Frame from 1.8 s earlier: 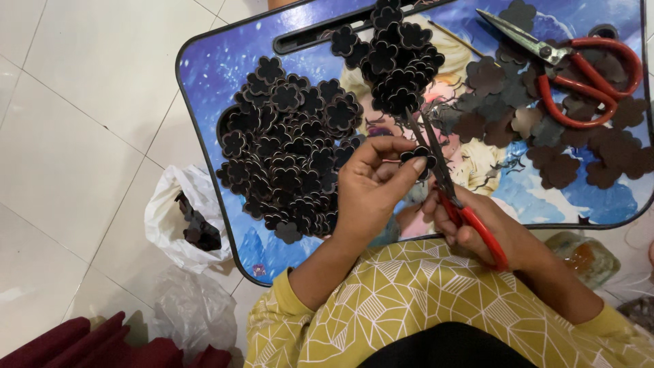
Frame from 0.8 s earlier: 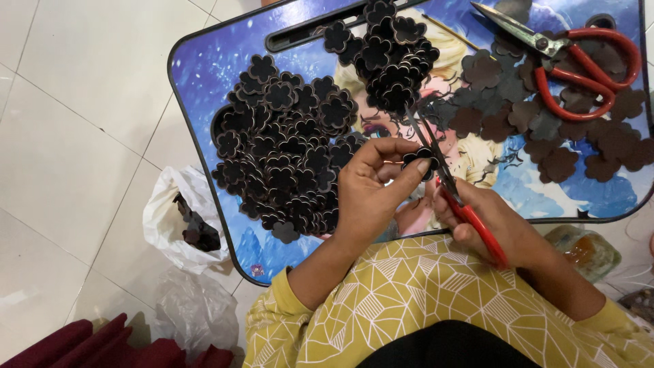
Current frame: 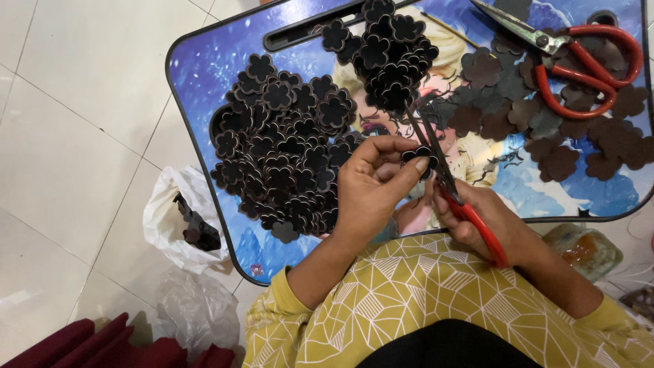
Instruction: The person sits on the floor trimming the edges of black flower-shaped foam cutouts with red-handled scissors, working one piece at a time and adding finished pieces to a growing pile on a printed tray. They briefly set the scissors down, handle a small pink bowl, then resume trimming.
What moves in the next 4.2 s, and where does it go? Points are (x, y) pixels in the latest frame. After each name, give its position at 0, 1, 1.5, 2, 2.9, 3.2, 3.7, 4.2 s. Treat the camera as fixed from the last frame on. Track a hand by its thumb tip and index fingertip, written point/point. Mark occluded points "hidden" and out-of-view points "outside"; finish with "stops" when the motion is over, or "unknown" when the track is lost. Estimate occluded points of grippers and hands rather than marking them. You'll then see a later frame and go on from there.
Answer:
red-handled scissors: (452, 195) (457, 197) (458, 199) (458, 200) (479, 159) (474, 157) (476, 158) (533, 76)
black foam flower cutout: (419, 160) (419, 164) (415, 165) (410, 164) (390, 123) (405, 56) hidden hidden
left hand: (418, 166)/(412, 147) (421, 169)/(415, 144) (418, 170)/(402, 134) (414, 169)/(400, 130) (390, 122)/(370, 87) (409, 60)/(379, 16) (349, 151)/(346, 142) (348, 176)/(341, 173)
right hand: (463, 229)/(447, 215) (468, 231)/(449, 218) (468, 232)/(452, 222) (462, 235)/(458, 223) (513, 175)/(459, 196) (497, 178)/(464, 196) (519, 172)/(457, 197) (522, 115)/(543, 101)

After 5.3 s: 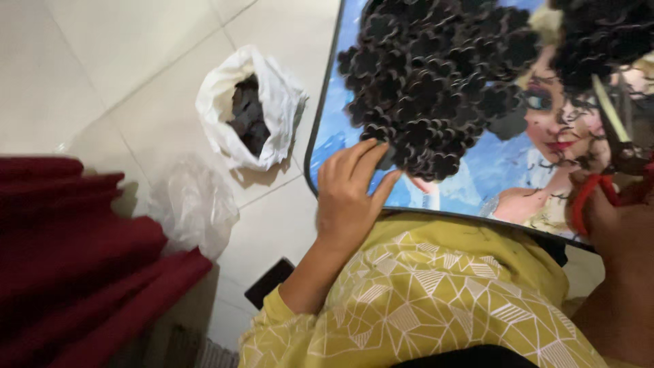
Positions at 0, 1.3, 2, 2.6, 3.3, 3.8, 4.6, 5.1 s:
red-handled scissors: (625, 164) (586, 268) (533, 234) (527, 237) (528, 241) (526, 240) (520, 246) (515, 248)
black foam flower cutout: (380, 153) (460, 167) (513, 183) (516, 194) (518, 208) (517, 208) (509, 203) (501, 198)
left hand: (396, 175)/(383, 146) (450, 173)/(451, 138) (504, 192)/(507, 148) (517, 188)/(509, 173) (520, 207)/(508, 193) (519, 207)/(509, 192) (513, 205)/(505, 188) (510, 200)/(504, 180)
right hand: (579, 183)/(627, 178) (555, 287)/(567, 276) (543, 279)/(485, 227) (537, 283)/(480, 230) (540, 286)/(484, 243) (542, 295)/(484, 251) (530, 296)/(493, 267) (518, 293)/(493, 273)

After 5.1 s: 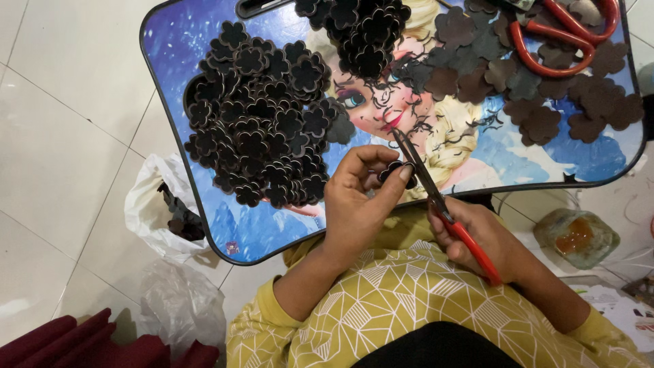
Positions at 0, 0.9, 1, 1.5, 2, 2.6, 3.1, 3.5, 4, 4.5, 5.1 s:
red-handled scissors: (441, 208) (450, 206) (449, 207) (451, 213) (453, 216) (454, 218) (468, 209) (470, 204) (461, 198) (418, 202) (348, 169)
black foam flower cutout: (398, 175) (398, 169) (403, 170) (411, 179) (411, 181) (410, 181) (397, 167) (378, 146) stops
left hand: (404, 174)/(393, 159) (404, 171)/(393, 142) (410, 175)/(398, 144) (417, 186)/(401, 163) (417, 189)/(402, 165) (417, 189)/(403, 163) (402, 173)/(389, 150) (388, 165)/(375, 132) (405, 173)/(396, 143) (361, 179)/(361, 164) (348, 206)/(343, 156)
right hand: (450, 251)/(444, 234) (457, 243)/(436, 225) (457, 243)/(430, 222) (465, 257)/(431, 224) (460, 259)/(434, 227) (465, 261)/(449, 236) (485, 245)/(445, 227) (544, 224)/(430, 238) (501, 197)/(446, 237) (397, 232)/(426, 214) (393, 189)/(393, 165)

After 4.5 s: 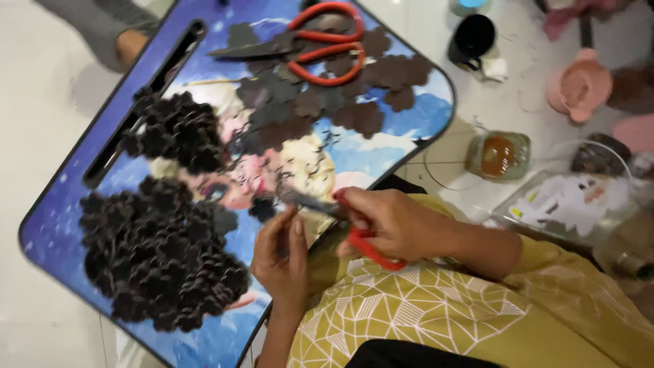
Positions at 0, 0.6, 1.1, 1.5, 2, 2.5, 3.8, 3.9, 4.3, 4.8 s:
red-handled scissors: (347, 217) (273, 228) (247, 212) (242, 206) (227, 227) (260, 207) (267, 215) (269, 213) (274, 211) (289, 208)
small pink bowl with ear handles: (580, 87) (580, 87) (580, 87) (580, 87) (580, 87) (566, 97) (420, 123) (422, 124) (425, 120) (441, 119)
left hand: (296, 225)/(288, 213) (303, 252)/(274, 213) (262, 233)/(259, 199) (233, 232)/(257, 210) (238, 221)/(257, 221) (245, 245)/(274, 206) (246, 277)/(282, 207) (248, 277)/(284, 206) (255, 268)/(290, 206) (278, 254)/(325, 223)
right hand: (345, 254)/(361, 221) (310, 226)/(297, 207) (287, 216)/(300, 189) (322, 226)/(324, 205) (468, 98)/(473, 95) (569, 63)/(644, 50) (409, 140)/(456, 92) (408, 131)/(456, 82) (410, 138)/(429, 99) (462, 105)/(465, 99)

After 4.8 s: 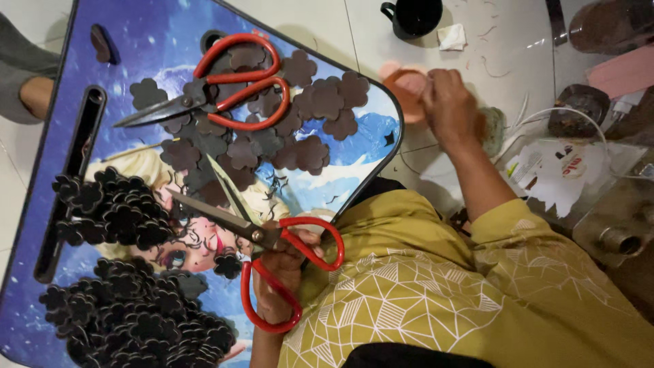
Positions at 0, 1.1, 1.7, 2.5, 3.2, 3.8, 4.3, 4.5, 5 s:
red-handled scissors: (264, 237) (307, 226) (310, 224) (309, 224) (299, 220) (286, 251) (248, 279) (230, 274) (196, 292)
small pink bowl with ear handles: (408, 94) (484, 76) (463, 86) (441, 107) (425, 121) (341, 170) (270, 224) stops
left hand: (260, 291)/(305, 240) (313, 298)/(325, 214) (324, 290)/(329, 210) (322, 288)/(327, 211) (308, 281)/(315, 208) (314, 312)/(303, 232) (256, 319)/(268, 256) (229, 325)/(248, 260) (199, 333)/(220, 279)
right hand: (427, 77)/(429, 69) (591, 56)/(582, 37) (577, 55)/(566, 34) (541, 45)/(533, 38) (514, 62)/(508, 52) (426, 97)/(423, 87) (409, 71)/(407, 57) (445, 56)/(446, 37) (467, 31)/(474, 45)

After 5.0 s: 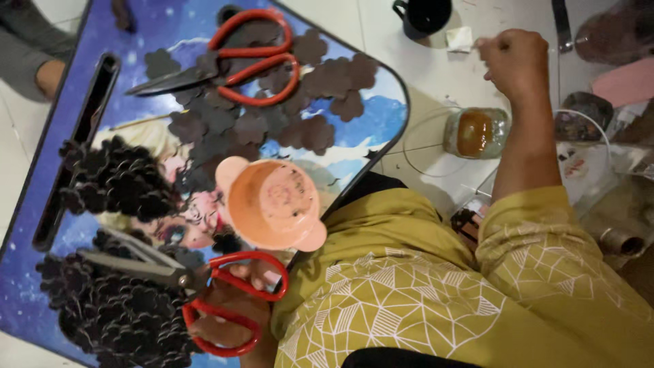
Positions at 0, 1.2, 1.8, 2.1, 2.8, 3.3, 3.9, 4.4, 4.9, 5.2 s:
red-handled scissors: (191, 280) (220, 286) (260, 285) (284, 279) (258, 284) (277, 250) (287, 244) (285, 245) stops
small dark oblong stone: (122, 14) (122, 14) (122, 14) (122, 14) (122, 14) (122, 14) (218, 116) (301, 204) (278, 216) (288, 214)
left hand: (192, 321)/(216, 269) (211, 309)/(235, 269) (277, 326)/(267, 275) (284, 306)/(287, 264) (267, 321)/(266, 273) (289, 285)/(288, 245) (298, 285)/(302, 243) (297, 290)/(301, 242) (302, 294)/(302, 245) (301, 295)/(302, 246)
right hand: (475, 36)/(481, 50) (497, 29)/(506, 3) unknown

